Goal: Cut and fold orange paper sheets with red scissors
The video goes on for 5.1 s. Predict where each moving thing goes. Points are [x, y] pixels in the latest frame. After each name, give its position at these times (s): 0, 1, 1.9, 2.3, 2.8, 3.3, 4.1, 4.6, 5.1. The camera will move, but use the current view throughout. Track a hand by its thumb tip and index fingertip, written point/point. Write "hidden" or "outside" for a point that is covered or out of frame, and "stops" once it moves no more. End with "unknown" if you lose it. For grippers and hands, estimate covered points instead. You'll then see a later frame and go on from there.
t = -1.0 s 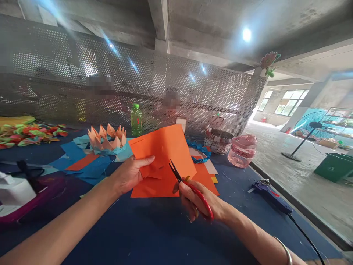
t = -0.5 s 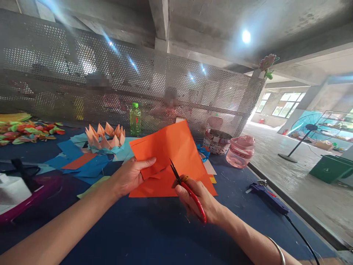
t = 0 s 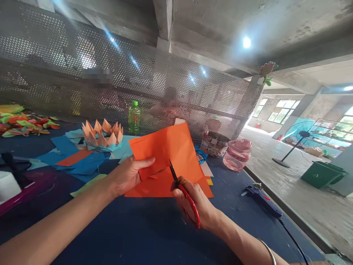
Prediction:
large orange paper sheet: [168, 160] [167, 160] [168, 160] [169, 161] [170, 161] [171, 160] [175, 163] [177, 166] [176, 168]
small orange paper square: [149, 157] [149, 156] [150, 156] [151, 157] [151, 157] [151, 156] [154, 162] [159, 167] [160, 171]
left hand: [158, 158]/[163, 150] [159, 158]/[163, 152] [160, 157]/[164, 148] [160, 159]/[164, 151] [161, 159]/[166, 151] [160, 159]/[166, 150] [164, 164]/[169, 159] [166, 169]/[171, 165] [168, 173]/[173, 165]

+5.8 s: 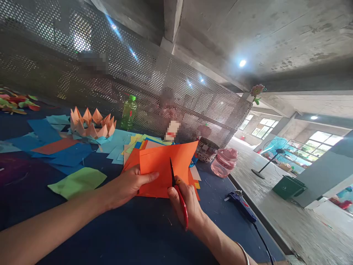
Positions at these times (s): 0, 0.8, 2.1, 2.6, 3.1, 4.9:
large orange paper sheet: [169, 169] [169, 170] [170, 171] [171, 172] [171, 174] [172, 179]
small orange paper square: [155, 172] [155, 173] [157, 175] [157, 176] [158, 177] [159, 181]
left hand: [163, 172]/[169, 167] [164, 173]/[170, 166] [165, 176]/[170, 167] [166, 177]/[169, 168] [164, 177]/[169, 170] [167, 183]/[169, 174]

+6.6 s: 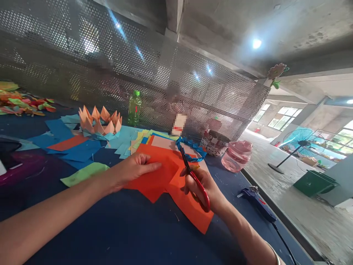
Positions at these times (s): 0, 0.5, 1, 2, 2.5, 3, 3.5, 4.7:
red-handled scissors: [192, 176] [193, 186] [191, 188] [191, 190] [190, 190] [188, 192] [189, 193] [186, 195]
small orange paper square: [150, 178] [149, 179] [148, 181] [146, 183] [146, 183] [148, 188] [148, 189] [150, 195]
left hand: [166, 165]/[162, 173] [165, 165]/[161, 172] [165, 168]/[162, 174] [165, 170]/[163, 176] [164, 169]/[163, 176] [165, 174]/[167, 180] [165, 174]/[166, 181] [167, 179]/[168, 186]
right hand: [186, 174]/[182, 178] [184, 183]/[186, 195] [181, 187]/[178, 192] [177, 193]/[182, 199] [177, 196]/[182, 196] [176, 198]/[179, 199] [174, 198]/[182, 201] [174, 205]/[186, 203]

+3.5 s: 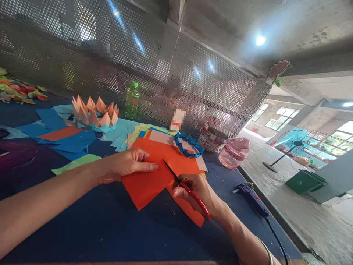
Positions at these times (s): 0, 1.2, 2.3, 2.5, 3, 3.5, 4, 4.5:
red-handled scissors: [185, 187] [182, 189] [181, 191] [180, 191] [181, 191] [197, 173] hidden hidden
large orange paper sheet: [188, 202] [188, 202] [188, 202] [188, 202] [188, 202] [188, 202] [188, 202] [185, 183]
small orange paper square: [143, 182] [145, 188] [146, 197] [146, 197] [146, 199] [143, 173] [148, 167] [153, 162]
left hand: [161, 168]/[162, 175] [163, 173]/[164, 180] [165, 180]/[164, 188] [165, 181]/[165, 188] [164, 183]/[164, 191] [159, 161]/[158, 163] [160, 158]/[160, 159] [158, 170]/[154, 171]
right hand: [169, 191]/[178, 195] [169, 198]/[182, 197] [165, 201]/[184, 198] [164, 204]/[183, 197] [164, 201]/[184, 198] [188, 169]/[193, 172] [179, 167]/[177, 171] [186, 162]/[185, 166]

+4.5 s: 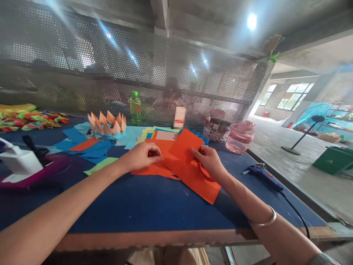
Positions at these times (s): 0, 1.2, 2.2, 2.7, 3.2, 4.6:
large orange paper sheet: [190, 165] [190, 169] [199, 164] [193, 152] [185, 170] [182, 154]
small orange paper square: [160, 153] [154, 152] [160, 151] [162, 144] [158, 148] [172, 154]
left hand: [166, 160]/[163, 161] [110, 140]/[86, 137] [178, 162]/[175, 159] [159, 137]/[158, 125] [166, 140]/[165, 129] [175, 148]/[173, 151]
right hand: [189, 149]/[190, 154] [187, 154]/[188, 158] [197, 145]/[196, 147] [198, 145]/[194, 144] [187, 162]/[181, 161] [187, 159]/[186, 159]

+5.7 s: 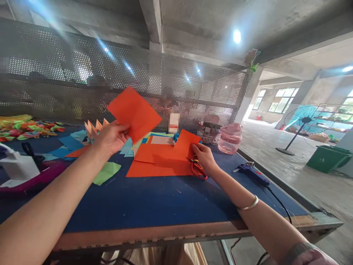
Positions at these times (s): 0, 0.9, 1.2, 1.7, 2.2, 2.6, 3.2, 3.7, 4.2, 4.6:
large orange paper sheet: [134, 114] [139, 123] [140, 123] [148, 131] [157, 145] [174, 157] [177, 156] [176, 157] [180, 149] [183, 147]
small orange paper square: [185, 146] [148, 153] [147, 156] [152, 158] [155, 152] [172, 155] [172, 157] [172, 158] [173, 160] [174, 160]
left hand: [132, 124]/[130, 116] [138, 131]/[137, 125] [138, 132]/[137, 126] [144, 134]/[144, 129] [157, 147]/[154, 143] [174, 158]/[173, 150] [167, 149]/[167, 144] [169, 150]/[167, 150] [170, 153]/[166, 154] [171, 154]/[165, 155]
right hand: [190, 144]/[189, 149] [149, 154]/[158, 153] [146, 156]/[148, 151] [161, 160]/[163, 151] [191, 145]/[190, 153] [184, 155]/[181, 158] [184, 156]/[182, 157] [183, 156]/[182, 158] [189, 150]/[185, 153] [190, 148]/[188, 152]

